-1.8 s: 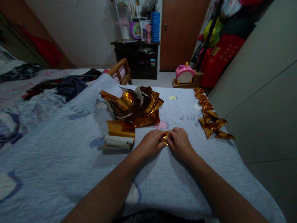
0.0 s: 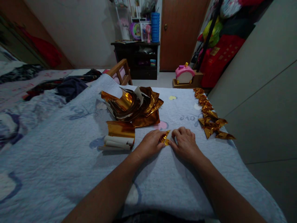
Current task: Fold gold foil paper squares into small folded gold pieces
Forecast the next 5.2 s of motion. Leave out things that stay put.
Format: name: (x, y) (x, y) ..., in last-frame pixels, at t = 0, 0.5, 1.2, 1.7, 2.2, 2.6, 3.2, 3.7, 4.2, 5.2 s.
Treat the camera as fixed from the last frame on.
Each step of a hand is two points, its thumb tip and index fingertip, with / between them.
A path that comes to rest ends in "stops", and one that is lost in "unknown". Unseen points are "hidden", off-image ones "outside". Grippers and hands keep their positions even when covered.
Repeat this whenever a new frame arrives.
small folded gold foil paper: (165, 138) (167, 138) (168, 133) (169, 133) (168, 139) stops
left hand: (164, 144)/(167, 138) (164, 145)/(168, 136) (170, 143)/(169, 130) (168, 137)/(166, 125) (166, 142)/(165, 138) (168, 142)/(170, 142) (168, 142)/(171, 139) stops
right hand: (170, 141)/(172, 138) (175, 135)/(176, 134) (173, 134)/(175, 127) (170, 136)/(173, 127) (173, 138)/(172, 128) (173, 137)/(172, 125) (173, 135)/(169, 136) (171, 135)/(167, 136) stops

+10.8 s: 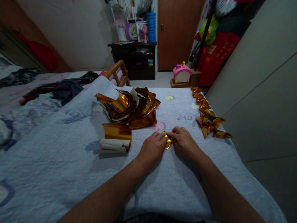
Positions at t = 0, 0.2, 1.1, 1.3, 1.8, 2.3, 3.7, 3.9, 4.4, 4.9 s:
small folded gold foil paper: (168, 141) (168, 140) (168, 140) (167, 140) (165, 140) (167, 132) (163, 137) (163, 137) (164, 140) (165, 141)
left hand: (167, 144)/(169, 140) (167, 144)/(168, 141) (165, 143)/(168, 140) (165, 143)/(168, 141) (163, 141)/(162, 141) (166, 138)/(164, 133) (162, 131)/(159, 133) (163, 132)/(160, 135) (160, 141)/(161, 141) (160, 143)/(163, 145)
right hand: (172, 138)/(164, 136) (177, 139)/(167, 138) (173, 135)/(172, 137) (172, 134)/(172, 136) (171, 135)/(170, 137) (170, 131)/(170, 131) (169, 137)/(162, 138) (168, 137)/(163, 137) (169, 143)/(166, 145) (171, 143)/(167, 146)

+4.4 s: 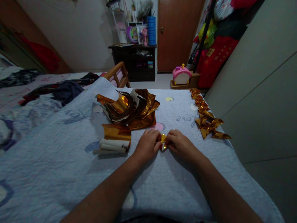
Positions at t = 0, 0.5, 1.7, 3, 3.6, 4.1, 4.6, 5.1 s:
small folded gold foil paper: (163, 141) (164, 142) (163, 139) (163, 137) (165, 135) (168, 135) (167, 133) (165, 131)
left hand: (159, 142)/(160, 142) (160, 144)/(162, 146) (158, 139)/(157, 142) (163, 140)/(159, 140) (166, 138)/(166, 143) (165, 139)/(163, 145) (163, 135)/(161, 144) (160, 132)/(159, 142)
right hand: (169, 143)/(166, 146) (170, 144)/(167, 147) (168, 138)/(170, 143) (166, 138)/(165, 139) (165, 139)/(168, 143) (164, 140)/(165, 143) (167, 137)/(170, 140) (172, 135)/(174, 138)

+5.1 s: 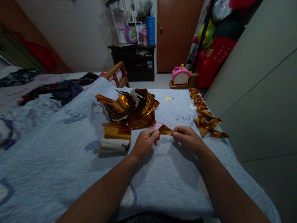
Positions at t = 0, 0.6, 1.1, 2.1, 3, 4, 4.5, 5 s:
small folded gold foil paper: (165, 130) (167, 134) (166, 134) (170, 142) (169, 139) (166, 132) (166, 133) (165, 135)
left hand: (160, 131)/(158, 141) (165, 137)/(162, 142) (164, 136)/(162, 142) (168, 143)/(164, 151) (167, 144)/(169, 136) (162, 134)/(166, 128) (161, 134)/(165, 129) (165, 136)/(163, 130)
right hand: (172, 134)/(173, 137) (165, 139)/(168, 141) (172, 137)/(173, 139) (166, 132)/(171, 143) (170, 130)/(175, 140) (167, 137)/(167, 134) (170, 131)/(171, 137) (170, 134)/(168, 132)

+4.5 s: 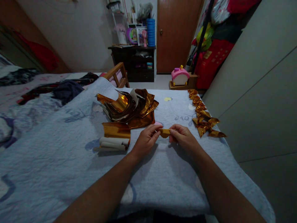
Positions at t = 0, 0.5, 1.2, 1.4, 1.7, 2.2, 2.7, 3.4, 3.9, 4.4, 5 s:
left hand: (160, 133)/(164, 128) (164, 135)/(162, 130) (162, 136)/(162, 130) (162, 135)/(162, 131) (163, 137)/(160, 131) (162, 138)/(159, 135) (161, 136)/(160, 134) stops
right hand: (169, 130)/(170, 136) (169, 133)/(167, 131) (170, 136)/(167, 132) (170, 136)/(167, 131) (170, 136)/(171, 132) (170, 137)/(170, 134) (173, 137)/(170, 135) (172, 139)/(168, 136) (172, 137)/(171, 136) (172, 138)/(174, 137) (171, 140)/(172, 139)

